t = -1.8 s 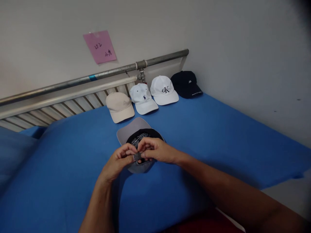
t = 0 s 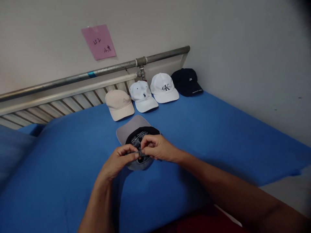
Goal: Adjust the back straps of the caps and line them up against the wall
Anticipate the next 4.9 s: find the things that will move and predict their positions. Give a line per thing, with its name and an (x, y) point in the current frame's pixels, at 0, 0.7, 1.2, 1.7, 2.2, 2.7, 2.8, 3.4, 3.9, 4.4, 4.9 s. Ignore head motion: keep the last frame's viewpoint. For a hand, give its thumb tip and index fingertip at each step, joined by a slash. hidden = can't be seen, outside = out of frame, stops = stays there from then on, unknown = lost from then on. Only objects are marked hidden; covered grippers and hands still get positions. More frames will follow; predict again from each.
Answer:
left hand: (139, 154)/(138, 154) (140, 154)/(139, 153) (140, 155)/(140, 152) (141, 157)/(141, 152) (141, 155)/(140, 149) (138, 152)/(136, 147) (137, 153)/(135, 147) (136, 152)/(134, 154) (130, 158)/(129, 160) (139, 157)/(139, 159) (134, 157)/(136, 158)
right hand: (143, 151)/(143, 149) (141, 154)/(143, 153) (144, 154)/(141, 154) (144, 153)/(144, 149) (140, 150)/(144, 147) (141, 156)/(137, 150) (141, 155)/(136, 150) (140, 157)/(136, 153) (143, 157)/(140, 153) (141, 162)/(136, 160) (148, 152)/(142, 151)

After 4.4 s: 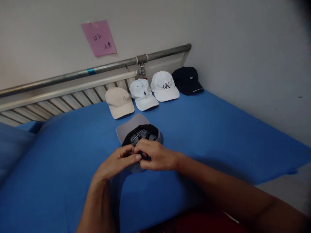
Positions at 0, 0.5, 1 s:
left hand: (140, 155)/(139, 156) (134, 154)/(136, 156) (132, 154)/(133, 153)
right hand: (141, 159)/(137, 158) (149, 149)/(142, 149) (149, 144)/(149, 146)

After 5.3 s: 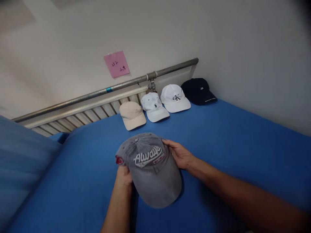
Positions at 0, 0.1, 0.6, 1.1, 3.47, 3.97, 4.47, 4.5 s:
gray "Always" cap: (150, 167) (152, 160) (151, 163) (151, 165) (142, 177) (135, 172) (142, 161) (143, 160)
left hand: (132, 148)/(137, 148) (131, 148)/(135, 147) (128, 147)/(129, 143) (126, 150)/(126, 144) unknown
right hand: (161, 141)/(157, 140) (162, 139)/(159, 137) (166, 139)/(161, 137) (165, 141)/(163, 138) (159, 145)/(152, 144) (157, 152)/(154, 152) (162, 150)/(157, 142) (162, 149)/(157, 141)

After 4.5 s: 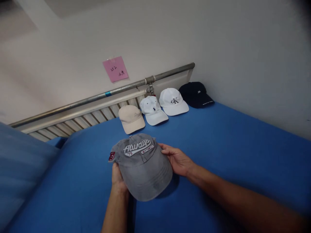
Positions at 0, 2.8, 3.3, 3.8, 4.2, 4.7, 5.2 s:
gray "Always" cap: (142, 165) (112, 126) (112, 128) stops
left hand: (121, 150)/(131, 145) (114, 131)/(106, 128) (104, 134)/(100, 134) (120, 143)/(116, 142) (147, 141)/(144, 139) (146, 141)/(146, 141) (144, 144)/(145, 146)

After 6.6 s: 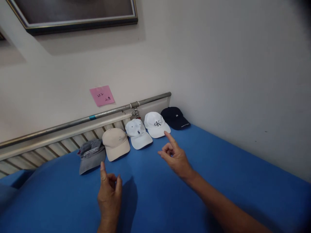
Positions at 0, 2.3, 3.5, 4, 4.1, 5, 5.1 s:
dark navy cap: (175, 118) (184, 121) (156, 190) (133, 177) (131, 174) (151, 170) (152, 169)
left hand: (119, 174)/(99, 163) (132, 178)/(130, 172) (133, 182)/(133, 177) (119, 173)/(116, 170) (118, 173)/(115, 170) (140, 191)/(141, 186) (140, 190)/(142, 187)
right hand: (160, 151)/(163, 132) (193, 131)/(193, 131) (170, 146)/(166, 142) (155, 170)/(152, 155) (151, 179)/(146, 166) (167, 159)/(164, 157) (168, 158)/(164, 156)

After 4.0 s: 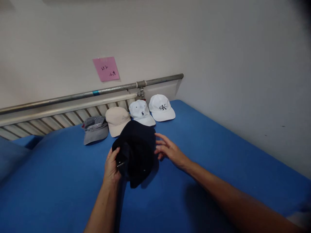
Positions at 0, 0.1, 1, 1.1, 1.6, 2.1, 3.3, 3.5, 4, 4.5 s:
dark navy cap: (135, 152) (133, 149) (154, 148) (154, 148) (152, 145) (152, 146) (150, 149) (150, 149) (153, 151) (152, 157)
left hand: (121, 147)/(119, 144) (120, 147)/(118, 144) (141, 164)/(142, 160) (141, 163)/(143, 161) (148, 162)/(150, 158) (149, 164)/(152, 158) (148, 165)/(151, 161) (147, 164)/(150, 160) (136, 155)/(139, 147) (127, 153)/(134, 146)
right hand: (156, 148)/(155, 135) (152, 156)/(148, 144) (170, 140)/(167, 139) (170, 139)/(167, 137) (152, 157)/(150, 157) (157, 155)/(152, 156) (160, 156)/(151, 157) (158, 161)/(150, 159) (164, 141)/(162, 144) (173, 133)/(170, 132)

